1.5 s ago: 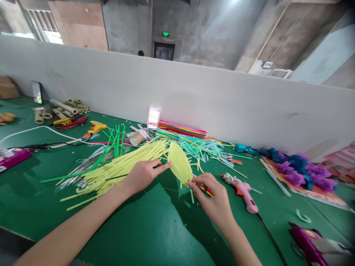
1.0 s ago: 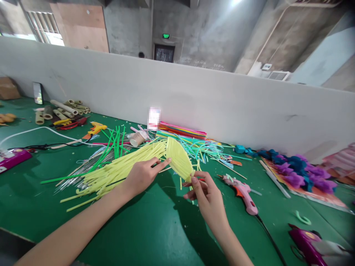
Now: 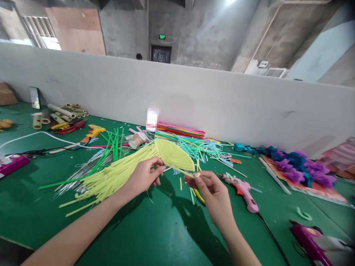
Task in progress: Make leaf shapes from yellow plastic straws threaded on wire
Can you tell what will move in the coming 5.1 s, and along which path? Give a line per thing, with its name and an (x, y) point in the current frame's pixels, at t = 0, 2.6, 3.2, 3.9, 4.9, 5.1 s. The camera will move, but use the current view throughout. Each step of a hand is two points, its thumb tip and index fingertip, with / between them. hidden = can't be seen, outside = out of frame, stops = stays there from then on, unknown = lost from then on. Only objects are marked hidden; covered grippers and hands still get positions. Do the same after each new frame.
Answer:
yellow straw leaf on wire stem: (175, 155) (160, 142) stops
pink hot glue gun: (242, 188) (242, 174) (209, 172) stops
left hand: (166, 167)/(164, 169) (153, 154)/(151, 157) stops
right hand: (197, 177)/(196, 177) (235, 176)/(247, 180) (199, 179)/(208, 188) stops

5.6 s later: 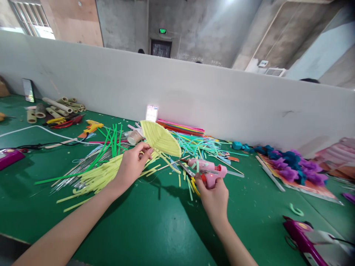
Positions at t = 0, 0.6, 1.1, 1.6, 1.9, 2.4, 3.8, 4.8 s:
yellow straw leaf on wire stem: (161, 139) (161, 140) (161, 139) (161, 139) (161, 139) (163, 143) (168, 149) (170, 151)
pink hot glue gun: (207, 169) (208, 169) (207, 169) (208, 169) (203, 169) (235, 179) (238, 183) (238, 183)
left hand: (153, 150)/(151, 153) (154, 150)/(151, 153) (153, 150)/(151, 153) (153, 150)/(151, 153) (153, 150)/(151, 153) (155, 153)/(152, 156) (159, 158)/(157, 161) (161, 159)/(157, 163)
right hand: (197, 175)/(206, 184) (197, 175)/(206, 183) (198, 175)/(205, 183) (198, 175)/(206, 183) (199, 176)/(207, 180) (231, 180)/(240, 186) (185, 179)/(180, 175) (188, 177)/(182, 175)

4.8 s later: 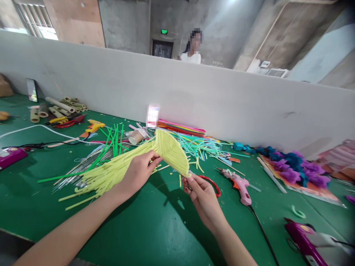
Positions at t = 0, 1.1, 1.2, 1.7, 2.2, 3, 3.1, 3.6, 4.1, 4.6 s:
yellow straw leaf on wire stem: (171, 151) (173, 153) (174, 153) (174, 156) (172, 153) (173, 157) (173, 158) (169, 156) (168, 156) (170, 159)
left hand: (162, 159)/(158, 163) (163, 162)/(160, 165) (163, 163)/(160, 166) (163, 164)/(161, 167) (163, 162)/(159, 165) (164, 162)/(160, 169) (164, 162)/(161, 169) (164, 162)/(159, 169) (164, 162)/(157, 169) (165, 164)/(157, 172)
right hand: (189, 178)/(183, 175) (186, 180)/(186, 184) (185, 180)/(187, 185) (184, 180)/(185, 184) (186, 177)/(183, 181) (183, 178)/(180, 184) (183, 179)/(181, 184) (189, 174)/(180, 182) (183, 180)/(180, 183) (182, 181)/(184, 187)

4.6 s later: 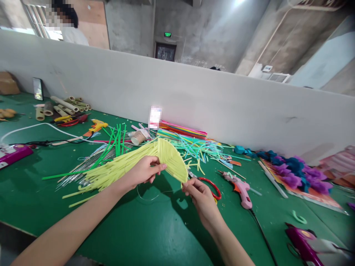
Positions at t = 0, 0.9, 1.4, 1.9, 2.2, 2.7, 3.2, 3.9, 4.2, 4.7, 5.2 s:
yellow straw leaf on wire stem: (172, 160) (177, 171) (176, 176) (180, 177) (179, 177) (179, 179) (182, 197) (202, 182) (200, 177) (178, 183) (177, 170)
left hand: (167, 165)/(159, 172) (174, 178)/(168, 178) (174, 181)/(171, 179) (176, 181)/(169, 185) (176, 182)/(169, 186) (177, 185)/(168, 187) (178, 190)/(169, 187) (178, 192)/(171, 195) (178, 177)/(178, 167) (166, 159)/(169, 158) (181, 188)/(186, 175)
right hand: (184, 182)/(186, 188) (175, 187)/(174, 187) (173, 188)/(172, 188) (176, 187)/(173, 187) (175, 187)/(174, 186) (176, 187)/(173, 184) (183, 182)/(181, 179) (208, 173)/(209, 169) (205, 174)/(208, 166) (189, 180)/(188, 177) (189, 182)/(188, 173)

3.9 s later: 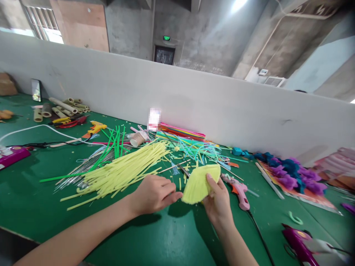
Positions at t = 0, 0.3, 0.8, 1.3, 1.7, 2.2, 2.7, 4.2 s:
yellow straw leaf on wire stem: (200, 183) (198, 179) (177, 185) (176, 172) (164, 168) (163, 170) (164, 169) (162, 163)
left hand: (177, 194)/(170, 196) (177, 179)/(177, 169) (166, 161)/(168, 160) (180, 189)/(185, 177) (171, 170)/(173, 166) (177, 183)/(177, 177) (178, 184)/(176, 174) (173, 174)/(172, 166)
right hand: (207, 174)/(208, 170) (204, 176)/(207, 168) (188, 182)/(187, 178) (187, 183)/(187, 175) (187, 184)/(194, 175) (181, 188)/(183, 186) (178, 191)/(179, 188) (174, 193)/(172, 187)

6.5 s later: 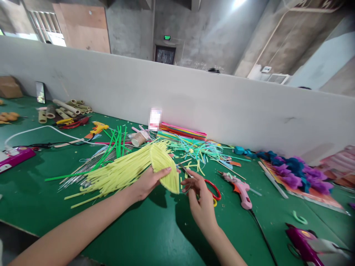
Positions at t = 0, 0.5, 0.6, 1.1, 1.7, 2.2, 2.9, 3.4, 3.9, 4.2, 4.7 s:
yellow straw leaf on wire stem: (165, 167) (155, 158) (154, 157) (152, 158) (148, 155) (149, 156) (153, 157) (155, 158) (152, 161) stops
scissors with red and yellow handles: (205, 188) (197, 184) (198, 185) (196, 185) (214, 176) (215, 174) (185, 191) (179, 192) (173, 195) stops
left hand: (172, 168)/(175, 159) (150, 148)/(164, 151) (148, 147)/(164, 151) (145, 146)/(163, 153) (144, 146)/(157, 149) (145, 145)/(159, 150) (148, 147)/(163, 152) (150, 149)/(165, 155) (148, 148)/(162, 154) (148, 148)/(162, 151) (145, 148)/(159, 151)
right hand: (191, 189)/(187, 173) (204, 191)/(203, 179) (204, 193)/(203, 180) (197, 190)/(202, 176) (205, 177)/(222, 166) (205, 182)/(226, 162) (181, 193)/(182, 179) (175, 197)/(177, 182) (171, 201)/(171, 186) (171, 201)/(170, 186) (169, 200)/(170, 189)

